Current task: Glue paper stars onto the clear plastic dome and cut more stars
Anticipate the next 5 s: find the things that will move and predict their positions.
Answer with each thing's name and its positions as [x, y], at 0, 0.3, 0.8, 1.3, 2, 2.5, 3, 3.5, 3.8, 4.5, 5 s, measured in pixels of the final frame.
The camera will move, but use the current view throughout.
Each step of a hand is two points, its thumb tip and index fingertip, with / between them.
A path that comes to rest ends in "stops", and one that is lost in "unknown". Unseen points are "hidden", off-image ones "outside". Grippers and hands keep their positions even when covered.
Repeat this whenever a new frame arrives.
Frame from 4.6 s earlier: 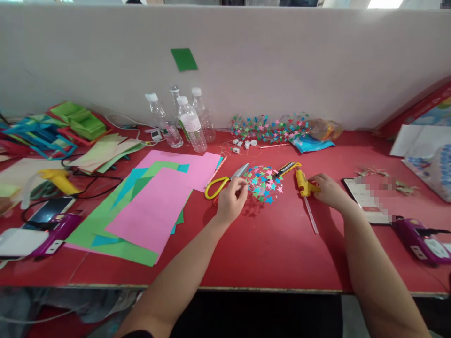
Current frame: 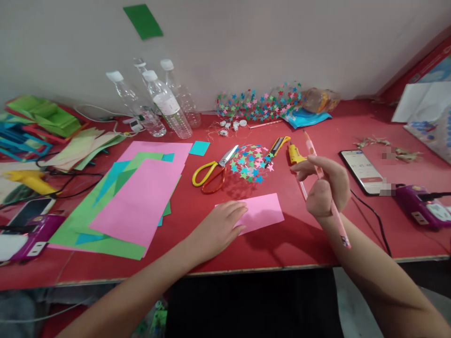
small pink paper sheet: [252, 214] [267, 209] [273, 197] [269, 201] [270, 203] [270, 201] [270, 200] [271, 200] [270, 201] [278, 198] [276, 206]
long pink pencil: [326, 188] [305, 223] [288, 222] [281, 202] [285, 189] [284, 197] [282, 193] [286, 200] [287, 203] [296, 233] [307, 208]
left hand: [245, 225]/[249, 211] [269, 229]/[270, 210] [257, 224]/[263, 212] [254, 234]/[256, 217] [257, 235]/[258, 219] [258, 234]/[259, 218] [258, 233]/[259, 220] [259, 227]/[260, 218] [258, 226]/[259, 220] [261, 219]/[261, 210] [256, 228]/[258, 215]
right hand: [319, 179]/[308, 160] [292, 202]/[273, 195] [259, 206]/[249, 207] [250, 202]/[248, 200] [254, 193]/[258, 201] [253, 204]/[254, 207] [253, 196]/[258, 206] [254, 199]/[256, 203] [258, 203]/[255, 203] [265, 212]/[256, 212] [265, 197]/[262, 202]

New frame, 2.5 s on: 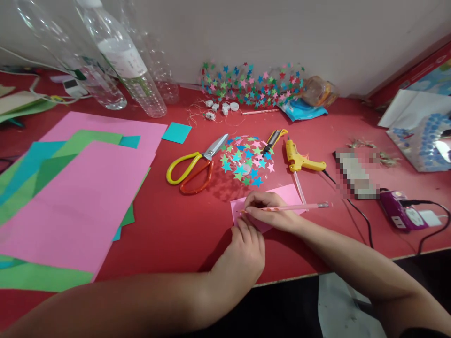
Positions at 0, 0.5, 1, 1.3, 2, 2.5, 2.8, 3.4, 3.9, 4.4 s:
small pink paper sheet: [266, 207] [267, 205] [268, 205] [267, 206] [273, 201] [270, 211] [268, 208] [260, 219] [186, 226] [186, 226]
long pink pencil: [288, 207] [287, 203] [290, 210] [292, 215] [304, 258] [313, 222] [291, 212] [298, 202] [292, 206] [290, 212]
small teal paper piece: [177, 132] [177, 132] [177, 132] [177, 132] [177, 132] [177, 132] [177, 132] [177, 132] [177, 132] [187, 146]
left hand: [251, 244]/[251, 225] [251, 244]/[252, 227] [252, 237]/[252, 224] [251, 235]/[251, 228] [253, 226]/[253, 214] [249, 238]/[250, 221] [251, 242]/[252, 225] [250, 242]/[253, 216] [185, 163]/[175, 164] unknown
right hand: [247, 211]/[248, 214] [248, 202]/[254, 213] [248, 205]/[250, 209] [253, 209]/[249, 210] [264, 225]/[256, 228] [263, 205]/[260, 210] [253, 211]/[249, 210] [259, 192]/[260, 192] [257, 197]/[254, 196] [258, 200]/[254, 199]

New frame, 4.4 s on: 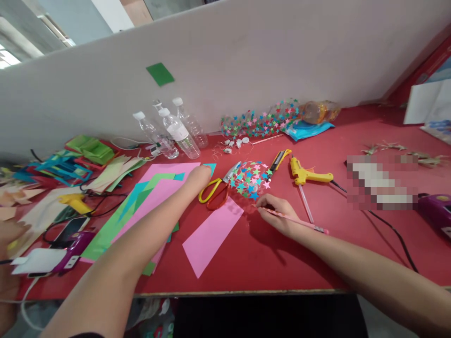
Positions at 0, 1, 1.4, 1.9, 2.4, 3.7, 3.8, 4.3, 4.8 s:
long pink pencil: [291, 220] [293, 212] [298, 206] [269, 215] [261, 176] [296, 206] stops
small teal paper piece: [210, 175] [228, 200] [267, 230] [271, 227] [275, 224] [264, 217] stops
clear plastic dome with paper stars: [249, 180] [249, 180] [249, 180] [249, 180] [243, 174] [244, 168] stops
right hand: [261, 211]/[258, 210] [265, 208]/[262, 209] [267, 202]/[266, 202] [243, 210]/[248, 186] [241, 175]/[250, 163] [265, 213]/[263, 214] [264, 214]/[261, 214] [262, 212]/[263, 213] [264, 212]/[265, 216]

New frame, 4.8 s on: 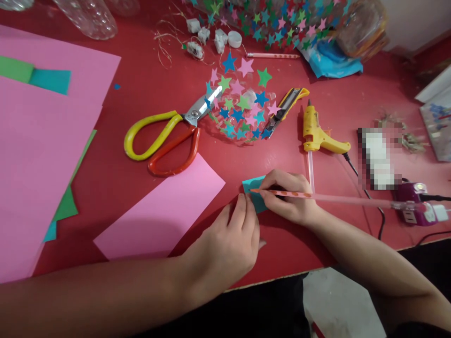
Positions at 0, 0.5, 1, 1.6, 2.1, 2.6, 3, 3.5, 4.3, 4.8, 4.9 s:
long pink pencil: [330, 198] [330, 193] [330, 197] [333, 199] [335, 200] [326, 204] [333, 207] [340, 207] [334, 212] [337, 189] [333, 202]
left hand: [263, 232]/[254, 205] [262, 228]/[254, 205] [263, 228]/[254, 205] [264, 228]/[254, 206] [262, 227]/[254, 205] [263, 228]/[255, 205] [264, 228]/[255, 204] [263, 228]/[255, 206] [262, 228]/[255, 207] [257, 221]/[250, 200] [256, 221]/[251, 201]
right hand: [263, 190]/[265, 197] [261, 189]/[262, 196] [260, 186]/[264, 193] [264, 189]/[269, 196] [263, 190]/[267, 197] [257, 190]/[259, 197] [263, 188]/[267, 196] [268, 188]/[271, 195] [259, 194]/[264, 202] [267, 178]/[269, 180] [266, 184]/[266, 184]

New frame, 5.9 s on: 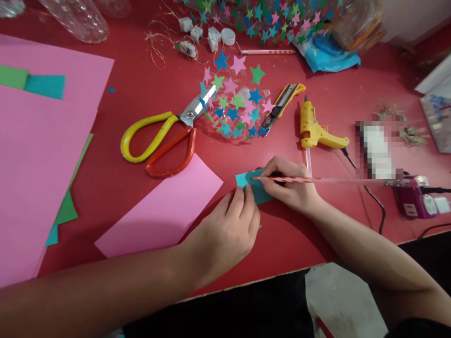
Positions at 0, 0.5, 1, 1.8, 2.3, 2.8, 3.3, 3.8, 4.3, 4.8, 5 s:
long pink pencil: [337, 181] [338, 181] [343, 178] [328, 187] [338, 188] [341, 190] [338, 192] [336, 172] [328, 185] [330, 182] [331, 183]
right hand: [264, 179]/[266, 184] [265, 176]/[268, 180] [268, 181]/[275, 185] [258, 180]/[262, 185] [266, 177]/[270, 183] [265, 179]/[270, 185] [262, 184]/[268, 191] [269, 163]/[271, 168] [266, 168]/[267, 167] [282, 153]/[285, 152] [278, 156]/[283, 158]

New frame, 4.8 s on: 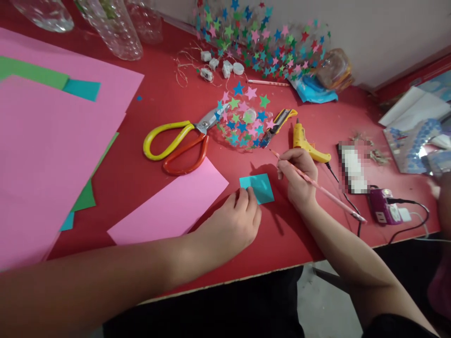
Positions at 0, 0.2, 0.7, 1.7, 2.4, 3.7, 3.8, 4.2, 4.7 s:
long pink pencil: [316, 186] [317, 186] [301, 178] [313, 193] [317, 194] [318, 184] [318, 184] [320, 184] [316, 185]
small teal paper piece: [257, 189] [257, 189] [257, 189] [252, 189] [251, 187] stops
left hand: [254, 216]/[253, 199] [254, 217]/[254, 198] [251, 214]/[255, 199] [249, 216]/[256, 200] [247, 214]/[253, 200] stops
right hand: [280, 162]/[281, 161] [277, 164]/[280, 165] [272, 167]/[271, 168] [263, 178]/[266, 176] [263, 182]/[266, 181] [264, 181]/[268, 184] [264, 181]/[268, 184] [264, 180]/[268, 183] [264, 177]/[269, 181]

